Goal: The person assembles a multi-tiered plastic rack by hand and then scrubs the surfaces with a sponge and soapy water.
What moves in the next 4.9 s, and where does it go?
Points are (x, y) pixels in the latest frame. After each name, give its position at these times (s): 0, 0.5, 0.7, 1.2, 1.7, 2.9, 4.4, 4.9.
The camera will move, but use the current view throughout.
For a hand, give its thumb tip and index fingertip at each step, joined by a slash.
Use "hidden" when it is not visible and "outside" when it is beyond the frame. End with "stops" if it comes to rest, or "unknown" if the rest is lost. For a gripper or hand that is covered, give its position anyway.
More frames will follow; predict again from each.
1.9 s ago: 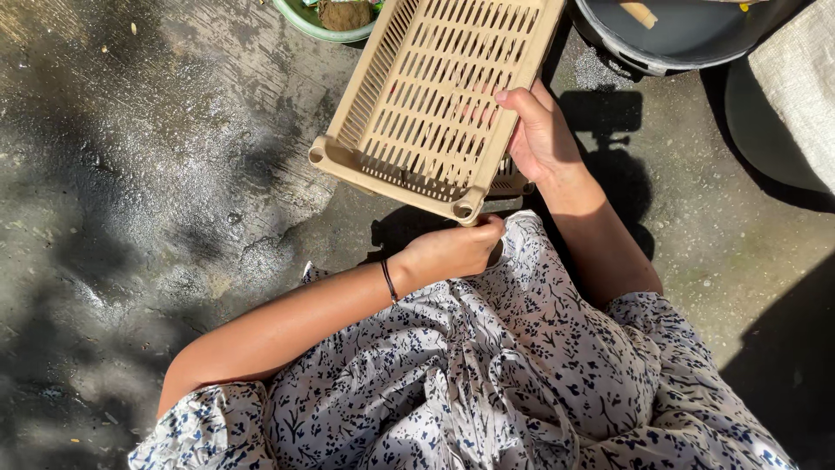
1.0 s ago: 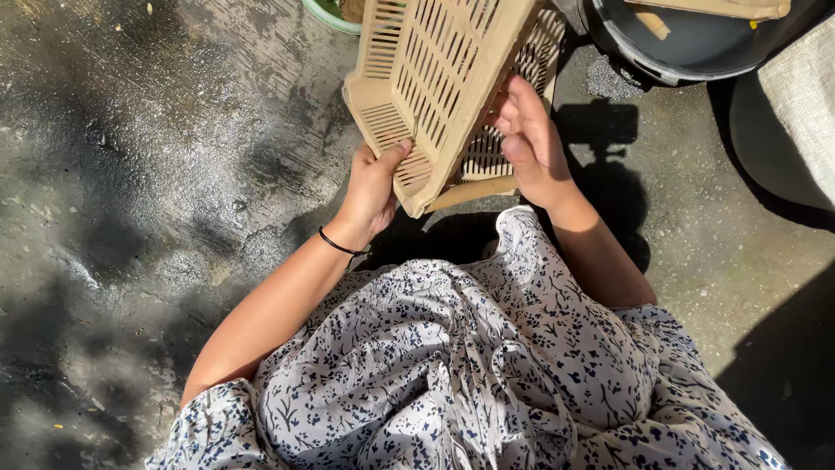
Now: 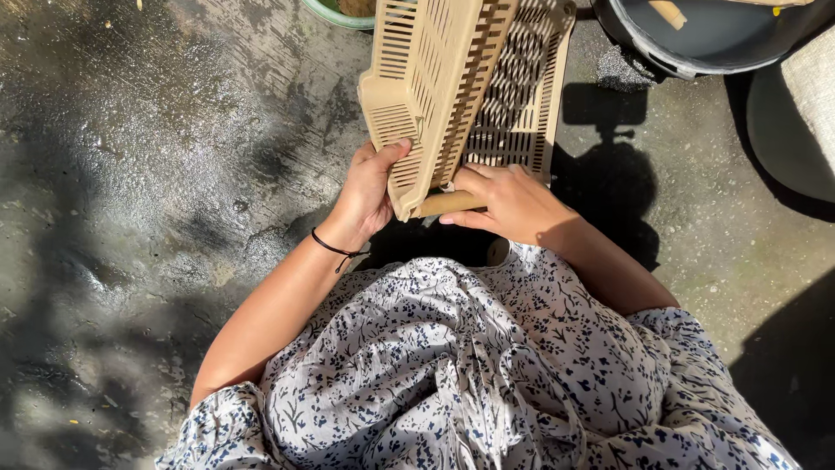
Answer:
beige slotted rack tray with open corner sockets: (433, 78) (444, 79) (446, 79) (523, 89) (393, 87) (482, 119) (462, 125) (447, 15)
beige plastic rack tube: (457, 201) (455, 206) (457, 203) (470, 222) (543, 153) (650, 18) stops
beige plastic rack tube: hidden hidden hidden (807, 28) hidden (675, 136) (539, 212) (641, 79)
beige plastic rack tube: hidden hidden hidden hidden hidden hidden (625, 101) (646, 7)
left hand: (403, 140)/(417, 134) (416, 147)/(424, 136) (412, 142)/(415, 132) (428, 153)/(427, 133) (385, 141)/(401, 132) (410, 171)/(409, 156) (538, 198)/(547, 182) (500, 139)/(483, 113)
right hand: (456, 210)/(464, 185) (453, 221)/(460, 188) (449, 208)/(460, 177) (463, 245)/(430, 235) (532, 145)/(547, 138) (651, 134)/(710, 103) (514, 233)/(515, 229) (628, 89)/(645, 67)

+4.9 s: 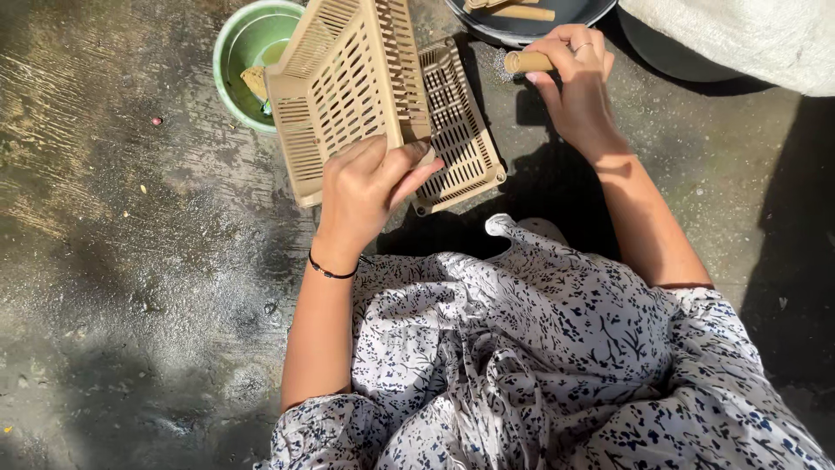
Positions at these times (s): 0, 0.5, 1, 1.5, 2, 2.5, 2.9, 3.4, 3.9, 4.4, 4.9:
beige slotted rack tray with open corner sockets: (350, 98) (369, 52) (433, 67) (423, 66) (394, 78) (416, 66) (375, 47) (422, 25) (399, 55) (423, 66) (362, 89)
beige plastic rack tube: (538, 61) (560, 20) (540, 11) stops
beige plastic rack tube: (494, 21) outside (535, 38) (526, 101) (497, 103) (492, 174) (464, 127) (516, 149) (490, 120) (510, 136) (478, 137)
beige plastic rack tube: hidden hidden hidden outside (446, 8) outside outside outside outside outside outside
left hand: (436, 165)/(412, 153) (444, 152)/(420, 153) (461, 197)/(464, 183) (479, 142)/(469, 121) (435, 135)/(431, 121) (410, 171)/(419, 159) (398, 153)/(403, 140) (448, 165)/(462, 134) (449, 162)/(447, 138) (451, 154)/(457, 138) (397, 174)/(400, 154)
right hand: (531, 74)/(534, 52) (559, 31)/(556, 9) (519, 48)/(509, 34) (521, 124)/(510, 107) (484, 121)/(489, 78) (491, 189)/(497, 195) (457, 144)/(454, 109) (533, 149)/(536, 159) (496, 136)/(494, 106) (524, 165)/(509, 171) (467, 129)/(457, 119)

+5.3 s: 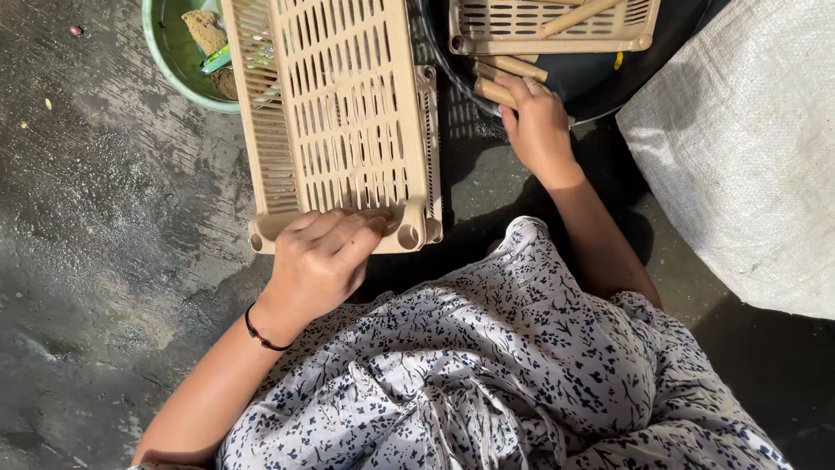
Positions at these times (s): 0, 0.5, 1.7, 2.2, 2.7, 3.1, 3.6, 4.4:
beige slotted rack tray with open corner sockets: (337, 111) (411, 108) (345, 155) (339, 143) (342, 138) (348, 144) (352, 152) (301, 159)
beige plastic rack tube: (502, 94) (532, 91) stops
beige plastic rack tube: (533, 30) (565, 43) (470, 159) (474, 188) (466, 201) (460, 235) (472, 187) (521, 104)
left hand: (359, 239)/(369, 230) (404, 264)/(401, 254) (377, 213)/(382, 194) (381, 219)/(385, 204) (382, 229)/(386, 214) (375, 236)/(381, 226) (385, 233)/(387, 218) (355, 204)/(362, 182)
right hand: (501, 109)/(501, 78) (587, 42)/(615, 9) (450, 179)/(461, 144) (458, 218)/(464, 207) (449, 173)/(470, 173) (467, 246)/(452, 239) (452, 197)/(469, 157) (503, 104)/(529, 102)

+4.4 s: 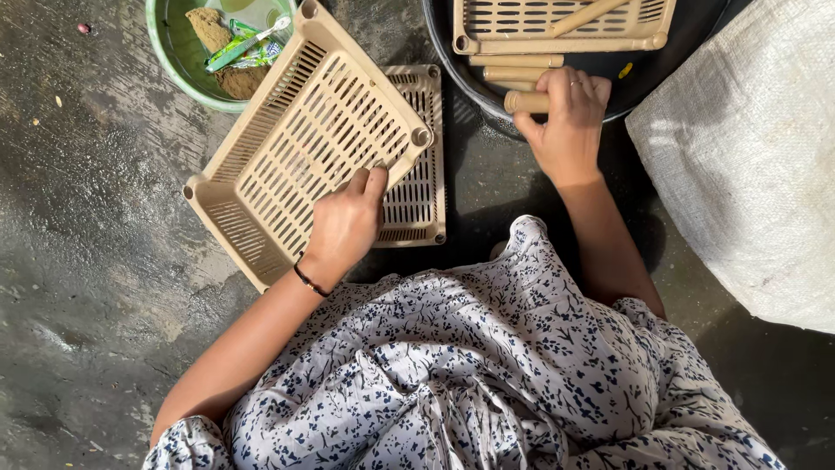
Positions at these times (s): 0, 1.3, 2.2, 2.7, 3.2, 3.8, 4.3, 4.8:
beige slotted rack tray with open corner sockets: (313, 154) (364, 157) stops
beige slotted rack tray with capped corners: (564, 20) outside outside outside outside outside outside outside
bunch of beige plastic rack tubes: (584, 16) (584, 16) outside outside outside outside outside outside
left hand: (366, 200)/(373, 179) (494, 23)/outside outside outside (440, 18)/outside outside (407, 23)/outside (357, 91)/(325, 54)
right hand: (517, 101)/(544, 99) outside outside (522, 35)/outside outside outside (481, 113)/(471, 100) (346, 158)/(338, 153)

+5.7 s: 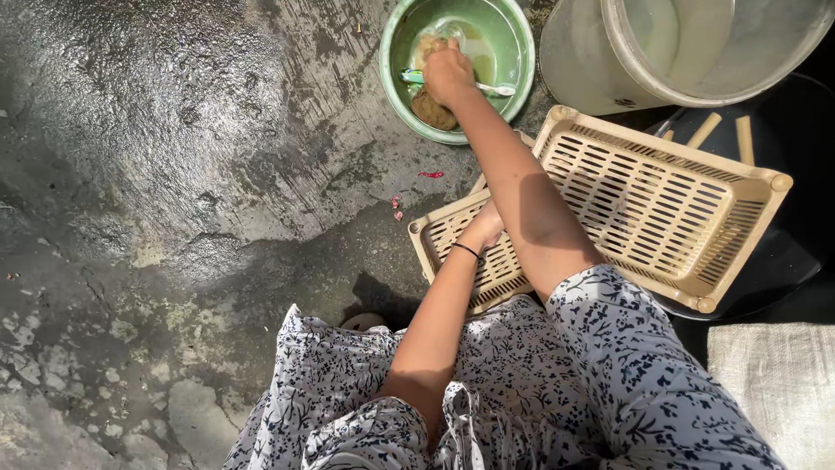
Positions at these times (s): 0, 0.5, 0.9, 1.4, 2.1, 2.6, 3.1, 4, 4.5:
beige slotted rack tray with capped corners: (646, 209) (660, 204) (653, 203) (693, 207) (685, 217) (661, 215) (653, 212) (677, 246) (675, 244)
yellow sponge: (429, 51) (425, 84) (426, 82) (622, 158) (687, 174) (698, 193) (662, 209) (691, 210) (599, 192)
left hand: (525, 195)/(529, 186) (527, 195)/(533, 189) (534, 200)/(538, 188) (560, 225)/(570, 190) (570, 245)/(580, 198) (561, 254)/(562, 201) (550, 257)/(549, 212) (565, 277)/(577, 231) (560, 271)/(566, 235)
right hand: (428, 71)/(424, 55) (413, 85)/(420, 73) (421, 85)/(426, 73) (634, 156)/(632, 169) (712, 197)/(744, 175) (737, 213)/(752, 208) (709, 226)/(726, 220) (736, 221)/(757, 217) (651, 217)/(659, 205)

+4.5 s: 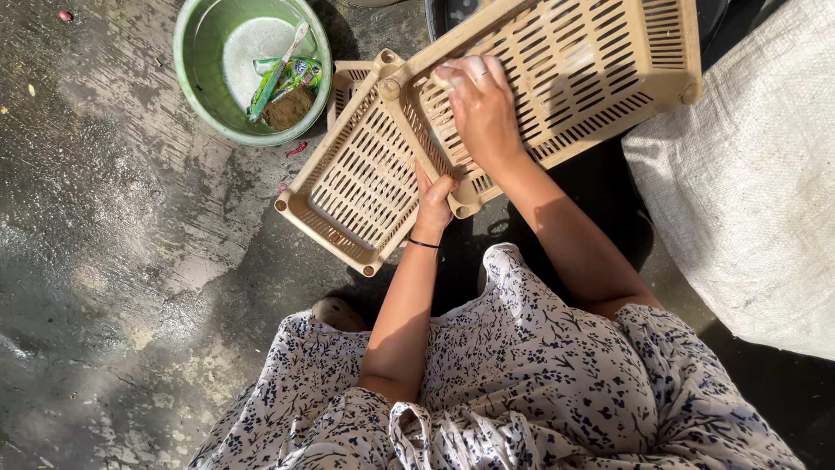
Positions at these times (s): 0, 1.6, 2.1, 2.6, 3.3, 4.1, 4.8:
beige slotted rack tray with capped corners: (538, 81) (495, 79) (487, 65) (473, 97) (410, 68) (354, 91) (373, 94)
yellow sponge: (454, 78) hidden (405, 98) (352, 61) (285, 153) (328, 87) (270, 151)
left hand: (451, 180)/(439, 143) (420, 173)/(415, 153) (400, 171)/(384, 149) (341, 180)/(330, 107) (329, 189)/(316, 153) (310, 206)/(276, 163) (318, 209)/(288, 158)

